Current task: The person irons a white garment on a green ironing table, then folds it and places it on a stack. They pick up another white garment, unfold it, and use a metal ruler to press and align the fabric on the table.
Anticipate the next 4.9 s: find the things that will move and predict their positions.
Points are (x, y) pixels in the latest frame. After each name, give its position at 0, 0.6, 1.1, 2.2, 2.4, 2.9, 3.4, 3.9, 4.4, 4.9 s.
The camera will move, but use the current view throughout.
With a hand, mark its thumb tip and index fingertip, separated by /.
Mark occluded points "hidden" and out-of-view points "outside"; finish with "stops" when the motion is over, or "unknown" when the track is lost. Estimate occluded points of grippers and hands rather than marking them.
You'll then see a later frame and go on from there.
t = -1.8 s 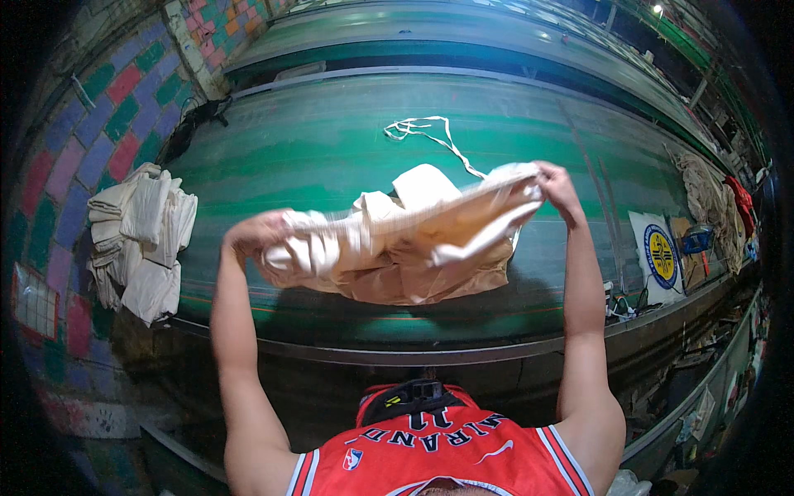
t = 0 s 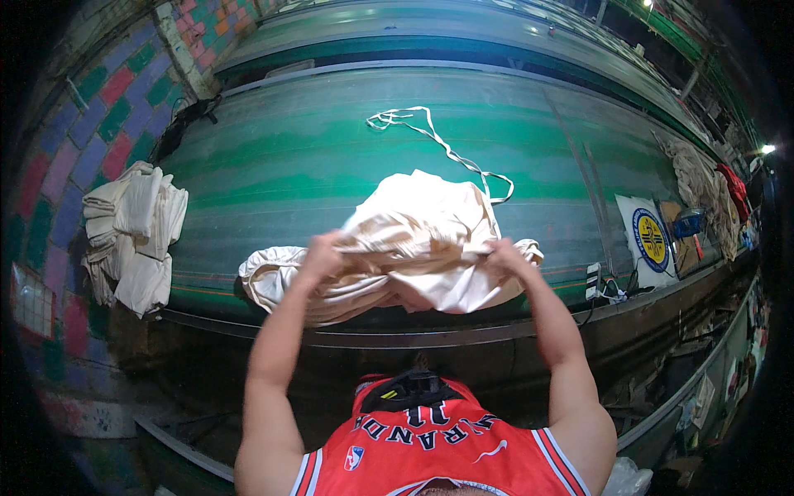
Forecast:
white garment with tie strings: (403, 254) (395, 244) (391, 210) (385, 241) (383, 255) (391, 267) (393, 91) (400, 217) (400, 224) (389, 228)
left hand: (341, 253)/(350, 237) (289, 229)/(294, 199) (229, 189)/(230, 187) (290, 255)/(283, 250) (283, 259)/(278, 250) (296, 326)/(312, 290) (240, 116)/(236, 107) (287, 284)/(286, 279) (264, 241)/(263, 231) (260, 251)/(254, 245)
right hand: (484, 258)/(480, 249) (507, 231)/(510, 201) (589, 185)/(587, 180) (504, 266)/(507, 264) (501, 263)/(505, 254) (510, 333)/(511, 329) (579, 126)/(582, 121) (523, 283)/(519, 279) (520, 263)/(520, 242) (523, 254)/(527, 244)

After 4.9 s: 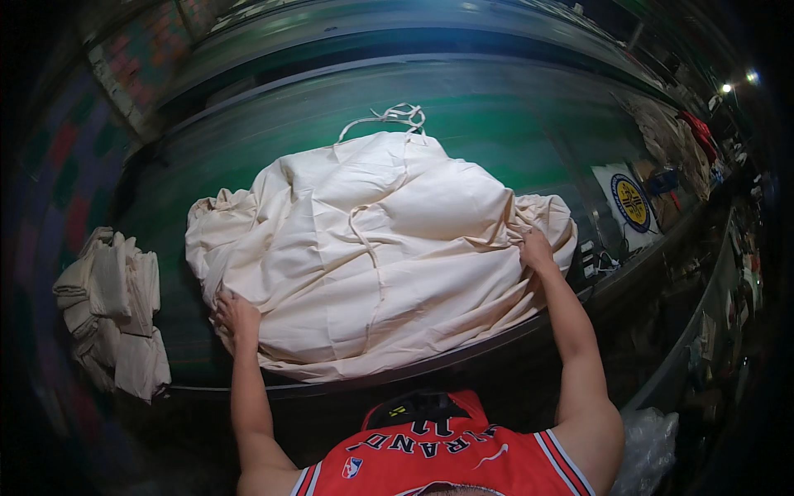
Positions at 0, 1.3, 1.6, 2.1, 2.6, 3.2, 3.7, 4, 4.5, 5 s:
white garment with tie strings: (382, 254) (390, 238) (388, 240) (384, 244) (404, 243) (409, 247) (409, 247) (409, 247) (382, 254) (374, 248)
long metal ruler: hidden (539, 146) (539, 146) (539, 146) (539, 146) (538, 149) (539, 147) (500, 171) (456, 175) (453, 178)
left hand: (246, 305)/(237, 300) (488, 265)/(490, 243) (487, 267)/(490, 248) (486, 268)/(489, 252) (491, 268)/(498, 254) (479, 271)/(480, 261) (425, 267)/(424, 260) (369, 239)/(369, 234) (398, 186)/(400, 182) (261, 117)/(260, 112)
right hand: (519, 246)/(520, 235) (581, 251)/(579, 251) (568, 225)/(568, 223) (557, 231)/(558, 223) (559, 230)/(565, 218) (561, 219)/(563, 218) (546, 199)/(548, 205) (518, 234)/(518, 238) (495, 296)/(495, 296) (504, 328)/(506, 332)

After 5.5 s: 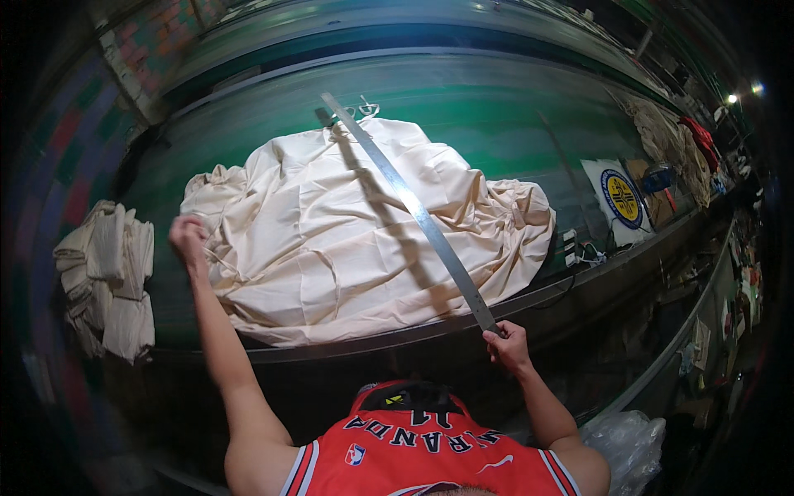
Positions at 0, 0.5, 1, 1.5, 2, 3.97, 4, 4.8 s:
white garment with tie strings: (366, 233) (361, 230) (361, 230) (357, 231) (362, 229) (350, 206) (347, 204) (337, 195)
long metal ruler: (409, 201) (421, 219) (421, 206) (409, 186) (408, 212) (368, 167) (365, 165) (350, 178)
left hand: (195, 217)/(199, 216) (292, 269)/(288, 259) (330, 175)/(334, 170) (331, 164)/(332, 159) (282, 128)/(284, 126) (330, 254)/(329, 242) (329, 255)/(328, 242) (287, 255)/(284, 251)
right hand: (485, 332)/(490, 336) (479, 336)/(483, 340) (471, 339)/(474, 344) (472, 343)/(475, 346) (499, 385)/(504, 387) (396, 252)/(403, 262) (394, 248)/(401, 258) (385, 271)/(392, 270)

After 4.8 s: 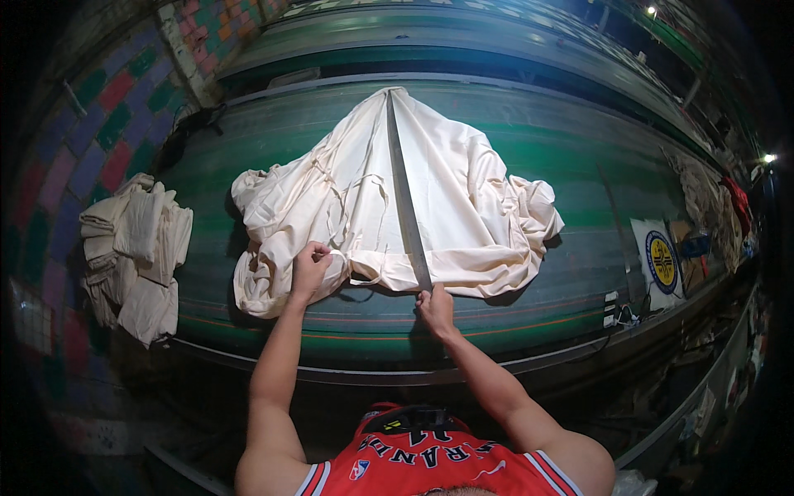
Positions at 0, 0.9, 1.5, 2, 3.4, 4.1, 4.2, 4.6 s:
long metal ruler: (404, 195) (409, 165) (408, 180) (408, 173) (400, 191) (403, 167) (404, 161) (414, 174)
left hand: (330, 257)/(328, 252) (280, 249)/(280, 246) (352, 231)/(339, 225) (392, 347)/(391, 343) (397, 337)/(398, 329) (392, 358)/(395, 354) (393, 358)/(396, 355) (383, 337)/(383, 338)
right hand: (421, 290)/(427, 290) (420, 234)/(423, 234) (420, 256)/(423, 247) (416, 241)/(423, 229) (416, 274)/(423, 266) (413, 230)/(414, 230) (415, 224)/(415, 224) (432, 245)/(432, 245)

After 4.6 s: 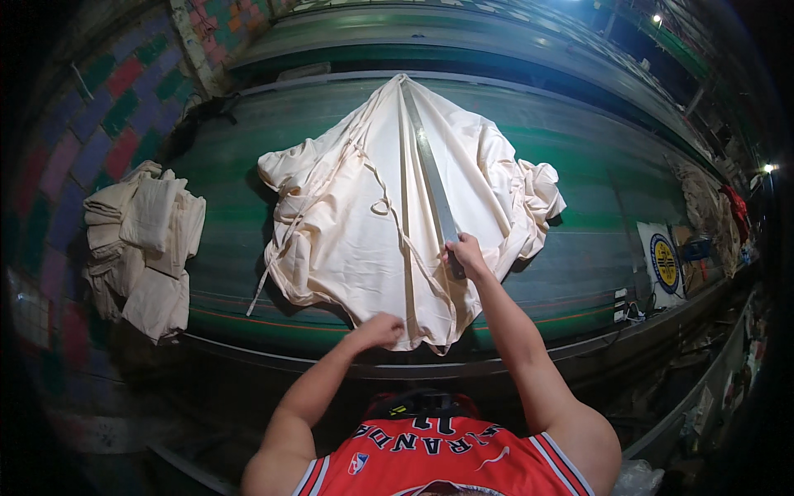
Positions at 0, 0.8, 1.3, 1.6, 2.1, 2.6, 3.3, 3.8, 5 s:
white garment with tie strings: (403, 211) (407, 216) (413, 213) (402, 214) (402, 213) (391, 208) (396, 211) (387, 204) (382, 202)
long metal ruler: (431, 171) (434, 212) (418, 222) (409, 226) (393, 216) (386, 217) (380, 222) (361, 201) (338, 167)
left hand: (400, 333)/(400, 335) (328, 267)/(325, 262) (305, 230)/(304, 230) (272, 203)/(273, 207) (282, 178)/(277, 182) (243, 122)/(240, 116) (279, 151)/(280, 149) (304, 155)/(305, 151) (261, 229)/(273, 216)
right hand: (448, 241)/(448, 241) (471, 325)/(470, 325) (461, 331)/(462, 332) (442, 332)/(442, 339) (416, 349)/(418, 359) (421, 354)/(428, 363) (423, 356)/(427, 369) (384, 304)/(388, 320) (345, 220)/(347, 235)

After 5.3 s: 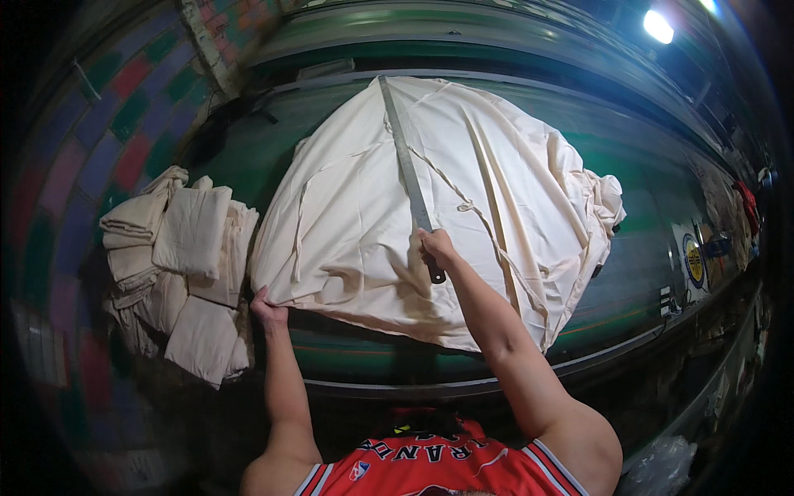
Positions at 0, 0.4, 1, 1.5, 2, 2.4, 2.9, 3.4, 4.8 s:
white garment with tie strings: (434, 211) (435, 215) (433, 219) (430, 219) (438, 218) (431, 219) (438, 221) (457, 219) (468, 224)
long metal ruler: (409, 172) (412, 179) (412, 198) (398, 214) (408, 212) (401, 216) (465, 201) (518, 203) (534, 207)
left hand: (265, 285)/(266, 274) (330, 303)/(311, 308) (342, 302)/(354, 288) (332, 290)/(354, 273) (321, 335)/(303, 318) (376, 324)/(377, 318) (444, 303)/(447, 306) (410, 298)/(411, 284) (446, 358)/(444, 354)
right hand: (419, 229)/(422, 245) (421, 230)/(424, 244) (420, 277)/(426, 272) (403, 318)/(424, 271) (413, 313)/(431, 276) (406, 307)/(418, 286) (462, 310)/(467, 302) (527, 301)/(530, 294) (542, 337)/(532, 332)

